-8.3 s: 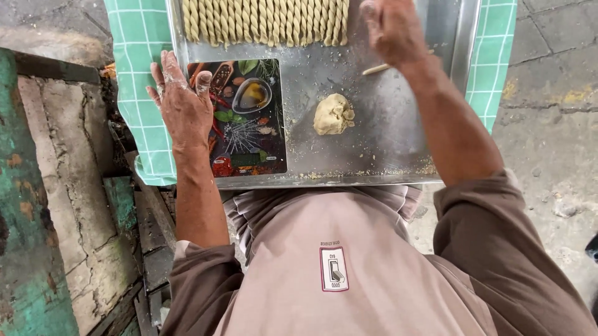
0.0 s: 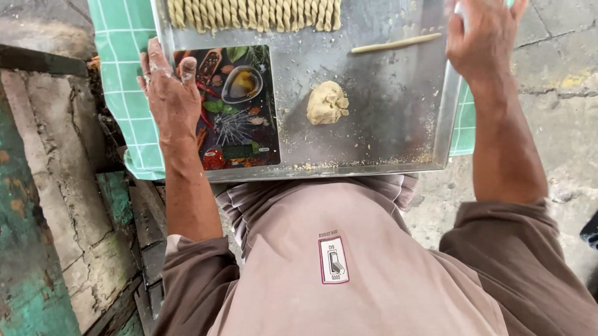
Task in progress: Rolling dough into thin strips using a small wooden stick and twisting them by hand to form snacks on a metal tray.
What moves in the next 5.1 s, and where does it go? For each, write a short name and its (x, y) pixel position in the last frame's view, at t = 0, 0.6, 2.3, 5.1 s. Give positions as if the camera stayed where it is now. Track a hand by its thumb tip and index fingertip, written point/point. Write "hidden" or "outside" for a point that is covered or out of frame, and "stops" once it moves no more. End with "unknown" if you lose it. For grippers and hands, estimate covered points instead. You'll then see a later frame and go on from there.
thin dough strip: (396, 44) (395, 42) (381, 49) hidden

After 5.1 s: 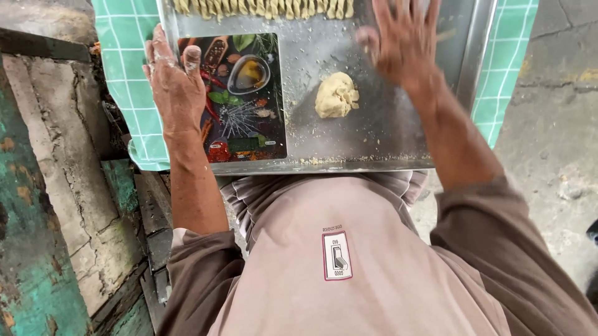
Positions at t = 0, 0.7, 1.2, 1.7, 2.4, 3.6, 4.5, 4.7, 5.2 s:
thin dough strip: hidden (401, 30) (413, 27) (371, 97) (353, 112) (348, 122) (347, 116) (344, 118) (342, 119)
left hand: (195, 52)/(154, 27) (191, 54)/(156, 26) (196, 65)/(191, 38) (344, 113)/(354, 103) (332, 116)/(342, 105) (334, 112)/(333, 111) (327, 111)/(328, 111) stops

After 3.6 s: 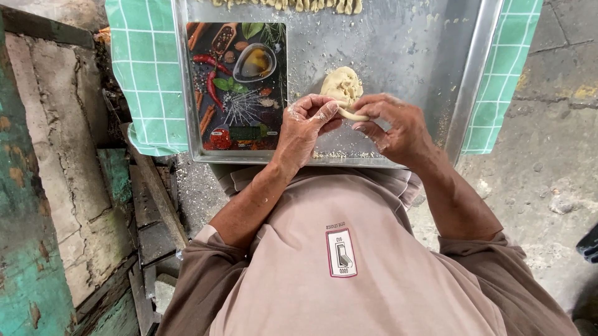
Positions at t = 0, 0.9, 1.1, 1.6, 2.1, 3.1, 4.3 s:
thin dough strip: (350, 114) (349, 108) (347, 110) (344, 110) (344, 113) (343, 114) (354, 102)
left hand: (337, 103)/(335, 103) (330, 102)/(331, 103) (328, 100)/(330, 101) (326, 99)/(328, 103) (327, 96)/(330, 102) (325, 93)/(328, 99) (331, 93)/(331, 96)
right hand: (356, 121)/(358, 114) (357, 117)/(357, 111) (355, 118)/(358, 110) (357, 113)/(363, 110) (353, 125)/(357, 123) (354, 123)/(357, 118) (375, 103)/(377, 100)

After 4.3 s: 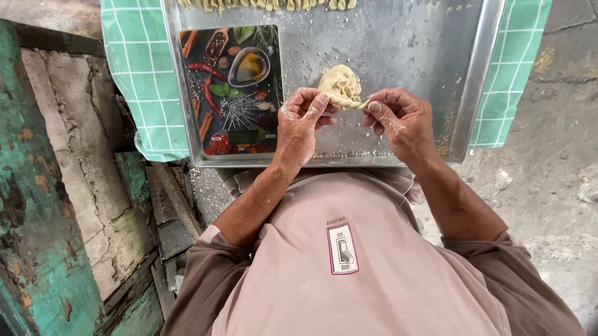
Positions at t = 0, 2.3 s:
thin dough strip: (348, 103) outside
left hand: (324, 95)/(324, 97) (348, 17)/(348, 15)

